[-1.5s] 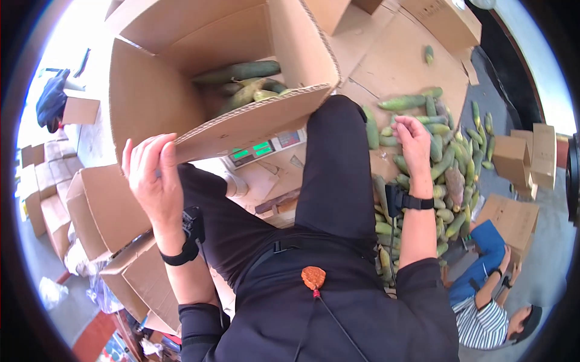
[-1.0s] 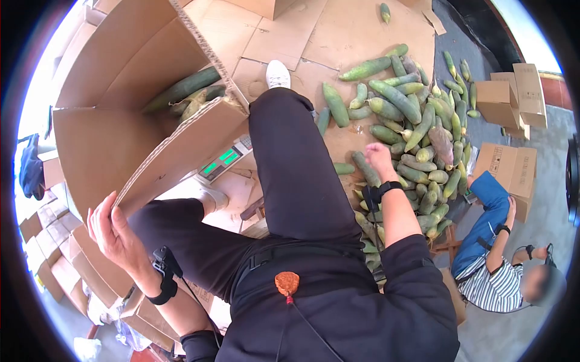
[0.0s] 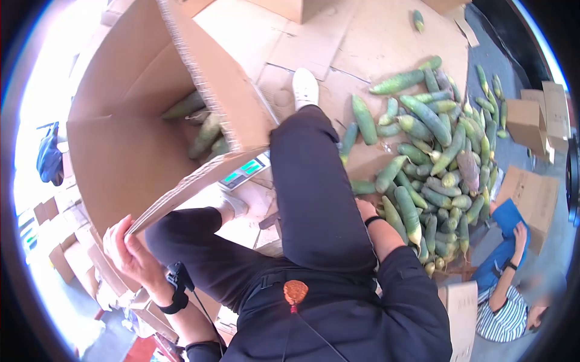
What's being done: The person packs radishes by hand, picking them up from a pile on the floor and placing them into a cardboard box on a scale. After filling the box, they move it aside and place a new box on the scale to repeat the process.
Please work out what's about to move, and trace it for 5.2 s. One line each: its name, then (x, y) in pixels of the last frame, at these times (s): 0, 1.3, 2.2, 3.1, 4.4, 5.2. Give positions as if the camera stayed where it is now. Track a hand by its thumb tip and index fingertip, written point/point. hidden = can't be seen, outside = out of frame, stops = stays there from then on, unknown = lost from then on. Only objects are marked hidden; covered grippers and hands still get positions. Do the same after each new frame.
open cardboard box: (150, 315) (150, 315) (150, 315) (150, 315) (141, 293) (72, 78)
open cardboard box: (104, 267) (104, 267) (104, 267) (104, 267) (104, 267) (51, 179)
plump pale green radish: hidden (187, 101) (200, 121) stops
left hand: (124, 232)/(125, 220) (133, 237)/(124, 232) (120, 258)/(108, 244) (152, 307)/(144, 315) (126, 278)/(127, 278) (83, 124)/(85, 124)
right hand: (354, 208)/(353, 205) (118, 121)/(114, 102) (153, 126)/(139, 117) (156, 136)/(154, 123) (142, 148)/(141, 145) (145, 144)/(147, 137)

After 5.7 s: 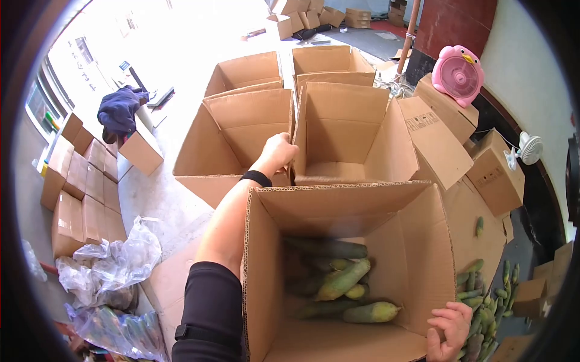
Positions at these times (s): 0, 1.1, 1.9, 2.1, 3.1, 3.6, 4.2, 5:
open cardboard box: (349, 276) (349, 276) (323, 276) (271, 273) outside outside stops
open cardboard box: (352, 136) (369, 150) (369, 150) (369, 150) (369, 150) (369, 150) (369, 150) (359, 150)
open cardboard box: (236, 145) (239, 163) stops
left hand: (291, 148)/(289, 143) (262, 325)/(252, 299) (215, 296)/(214, 298) (172, 302)/(172, 305) unknown
right hand: (435, 327)/(435, 320) (435, 342)/(448, 330) (431, 295)/(436, 292) (389, 295)/(390, 289) unknown

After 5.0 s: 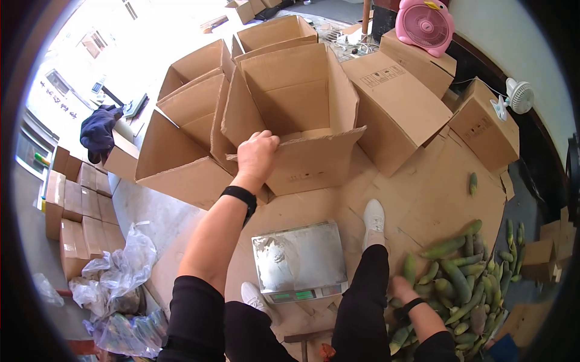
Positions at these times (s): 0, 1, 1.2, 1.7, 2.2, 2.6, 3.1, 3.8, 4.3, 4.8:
open cardboard box: (292, 118) (316, 110) stops
open cardboard box: (186, 145) (196, 147) (193, 151) (174, 224) (205, 251) (266, 270) (280, 274) stops
left hand: (280, 152)/(275, 148) (187, 191)/(184, 172) (188, 198)/(183, 194) (122, 233)/(120, 227) outside/(182, 361) outside outside outside stops
right hand: (386, 283)/(385, 282) (373, 300)/(367, 302) (387, 293)/(382, 294) (402, 298)/(398, 295) (298, 343)/(303, 318) (329, 335)/(325, 318) (373, 353)/(366, 344) (400, 348)/(398, 349) (386, 352)/(387, 353) (394, 357)/(390, 361)

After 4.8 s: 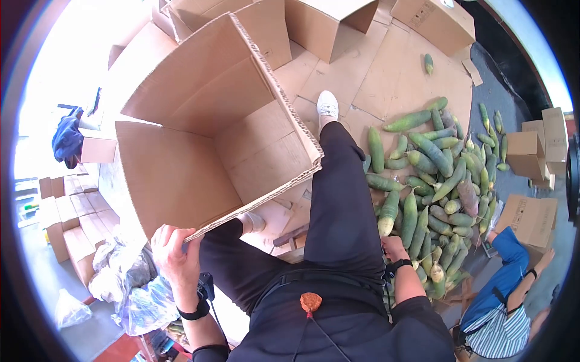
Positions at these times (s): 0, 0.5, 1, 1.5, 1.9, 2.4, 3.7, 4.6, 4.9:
green radish with a pale end: (389, 213) (420, 169) (209, 42) (98, 101) (237, 152) (284, 159) stops
tapered green radish: (420, 233) (420, 233) (420, 233) hidden hidden hidden (421, 219) (384, 1) (179, 103)
right hand: (383, 238)/(380, 244) (452, 171)/(446, 187) unknown

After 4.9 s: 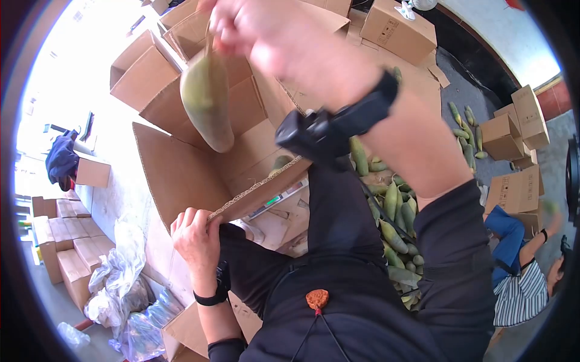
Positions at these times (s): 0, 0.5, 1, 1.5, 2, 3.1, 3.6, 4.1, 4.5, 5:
tapered green radish: (208, 98) (235, 139) (252, 164) (263, 179) stops
yellow-green radish: hidden hidden hidden hidden hidden (244, 110) (276, 160) stops
right hand: (214, 10)/(199, 19) (263, 134)/(252, 139) (379, 142)/(380, 145) (379, 226)/(381, 218) (394, 221)/(394, 222) (201, 72)/(204, 91) (220, 145)/(231, 154) (379, 143)/(378, 147) (373, 214)/(385, 213) (377, 198)/(375, 203)

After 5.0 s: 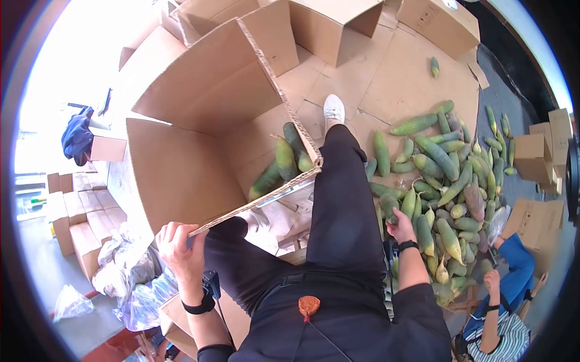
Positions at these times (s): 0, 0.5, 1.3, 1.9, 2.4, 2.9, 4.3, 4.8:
thick green radish: (390, 208) (403, 113) hidden hidden (299, 169) stops
long green radish: hidden hidden hidden hidden hidden hidden (434, 120) (184, 148)
right hand: (393, 207)/(390, 212) (434, 153)/(420, 123) (261, 125)/(251, 120) (393, 211)/(394, 207) (364, 225)/(373, 213) (356, 229)/(360, 223) (439, 162)/(448, 120) (193, 143)/(174, 138)

